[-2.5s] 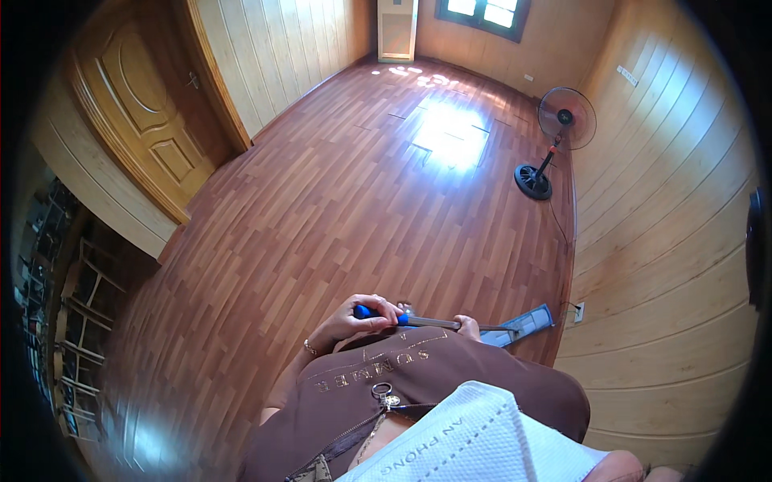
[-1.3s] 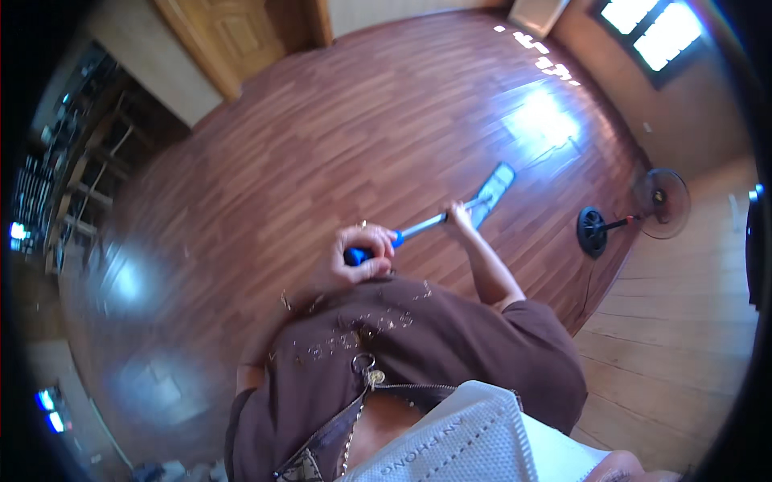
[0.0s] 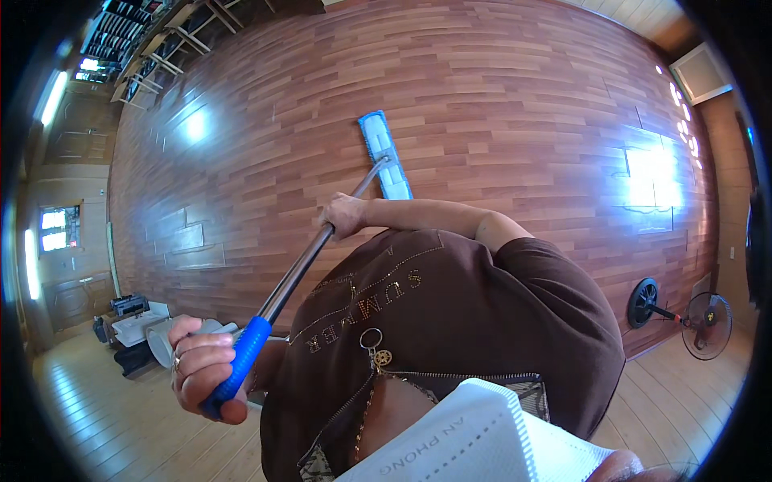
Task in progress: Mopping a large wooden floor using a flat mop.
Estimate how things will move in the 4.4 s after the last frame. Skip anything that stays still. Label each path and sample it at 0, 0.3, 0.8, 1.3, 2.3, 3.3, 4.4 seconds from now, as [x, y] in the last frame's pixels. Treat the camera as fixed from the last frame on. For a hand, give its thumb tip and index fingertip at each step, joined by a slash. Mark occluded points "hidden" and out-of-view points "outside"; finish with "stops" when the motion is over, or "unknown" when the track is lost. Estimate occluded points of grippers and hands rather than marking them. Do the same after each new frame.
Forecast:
flat mop with blue head and metal handle: [323, 236] [381, 202] [495, 156] [515, 198] [552, 155] [497, 66] [512, 98]
left hand: [245, 417]/[227, 363] [244, 355]/[252, 312] [412, 173]/[409, 152] [467, 131]/[472, 124] [531, 86]/[531, 84] [584, 102]/[568, 69] [517, 125]/[503, 118]
right hand: [336, 232]/[331, 229] [386, 207]/[385, 204] [486, 172]/[488, 170] [509, 218]/[512, 222] [539, 178]/[541, 188] [481, 114]/[478, 110] [650, 97]/[636, 95]

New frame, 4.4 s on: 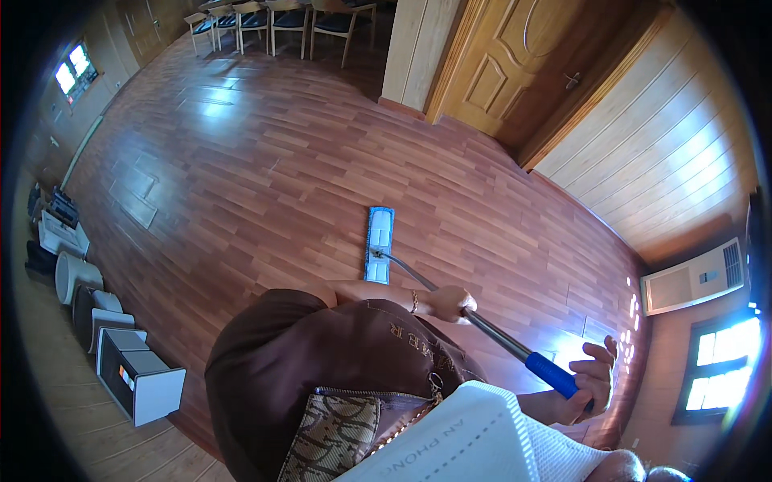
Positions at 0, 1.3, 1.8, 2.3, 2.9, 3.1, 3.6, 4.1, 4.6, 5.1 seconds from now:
flat mop with blue head and metal handle: [473, 317] [273, 306] [280, 317] [378, 320] [454, 377] [456, 359] [401, 274] [301, 254] [240, 302] [252, 330]
left hand: [466, 325]/[457, 313] [281, 302]/[278, 306] [290, 312]/[287, 315] [399, 324]/[385, 318] [454, 380]/[454, 374] [456, 366]/[457, 359] [408, 271]/[400, 266] [310, 250]/[302, 248] [249, 297]/[239, 300] [260, 319]/[250, 325]
right hand: [587, 397]/[579, 380] [327, 326]/[325, 323] [344, 316]/[337, 305] [474, 475]/[490, 412] outside outside/[500, 466] [434, 348]/[438, 344] [332, 306]/[331, 297] [281, 342]/[275, 338] [302, 368]/[295, 361]

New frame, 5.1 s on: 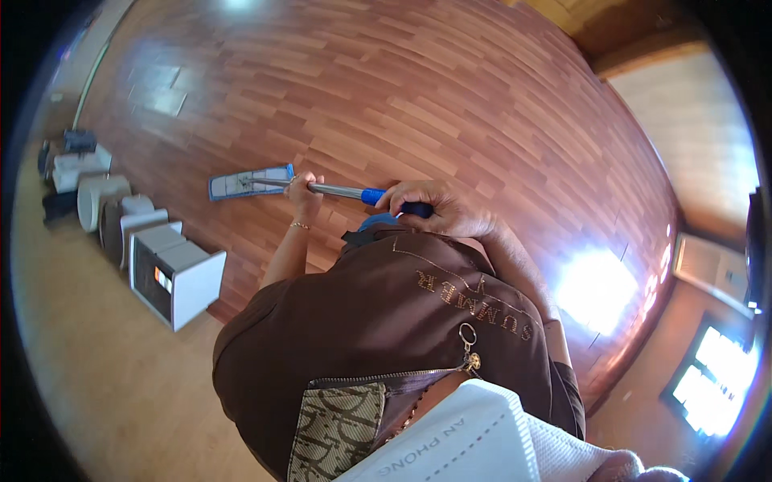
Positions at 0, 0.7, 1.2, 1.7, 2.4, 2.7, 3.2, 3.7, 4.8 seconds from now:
flat mop with blue head and metal handle: [323, 188] [484, 236] [509, 329] [501, 367] [468, 312] [388, 268] [290, 205] [260, 234] [336, 327]
left hand: [323, 179]/[312, 187] [478, 214]/[469, 206] [497, 309]/[500, 298] [480, 339]/[486, 336] [457, 279]/[453, 272] [408, 242]/[392, 235] [304, 185]/[299, 185] [279, 209]/[269, 217] [382, 266]/[365, 262]
right hand: [403, 223]/[395, 214] [499, 350]/[510, 347] [468, 416]/[484, 424] [452, 480]/[484, 472] [483, 479]/[509, 447] [434, 441]/[451, 409] [326, 268]/[330, 266] [291, 294]/[284, 290] outside

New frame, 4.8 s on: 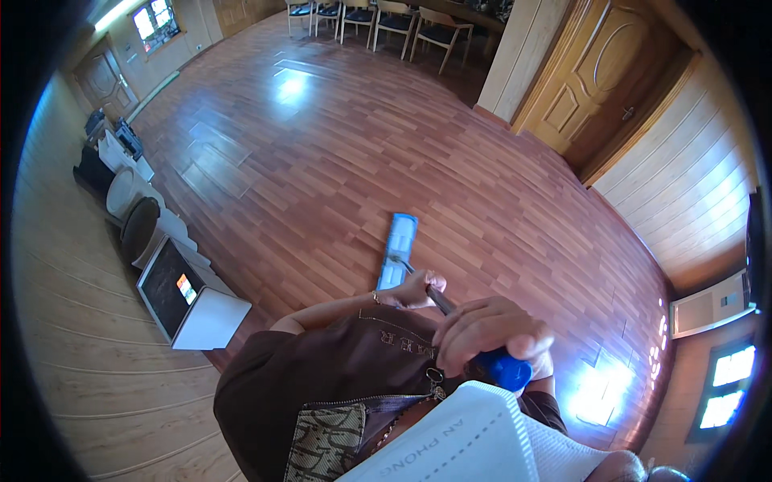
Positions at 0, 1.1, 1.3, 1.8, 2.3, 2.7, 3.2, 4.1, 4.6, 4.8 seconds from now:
flat mop with blue head and metal handle: [437, 298] [379, 281] [397, 289] [473, 315] [487, 374] [485, 403] [508, 386] [417, 277] [365, 300] [366, 309]
left hand: [443, 301]/[429, 294] [334, 307]/[324, 275] [360, 308]/[358, 284] [454, 272]/[477, 250] [517, 315]/[526, 312] [496, 358]/[506, 356] [481, 374]/[495, 369] [401, 359]/[394, 321] [367, 413]/[351, 342] [327, 406]/[318, 344]
right hand: [492, 418]/[483, 358] [380, 289]/[383, 282] [395, 295]/[400, 289] [446, 324]/[449, 321] [463, 369]/[462, 378] [468, 399]/[461, 409] [496, 389]/[498, 387] [402, 276]/[405, 273] [357, 296]/[359, 289] [361, 304]/[366, 299]

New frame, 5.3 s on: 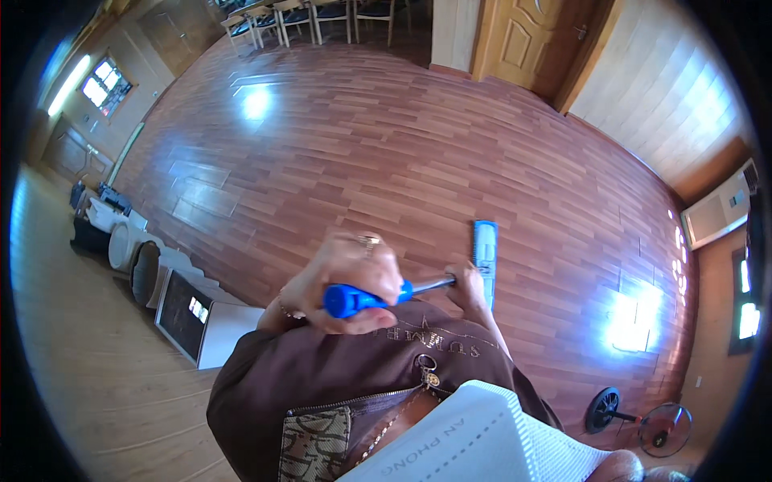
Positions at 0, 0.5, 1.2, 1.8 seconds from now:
flat mop with blue head and metal handle: [440, 283] [518, 305] [473, 315] [519, 280]
left hand: [389, 323]/[388, 305] [488, 293]/[495, 286] [440, 264]/[448, 263] [487, 230]/[495, 227]
right hand: [444, 283]/[448, 279] [520, 311]/[522, 311] [476, 332]/[480, 341] [515, 291]/[518, 301]

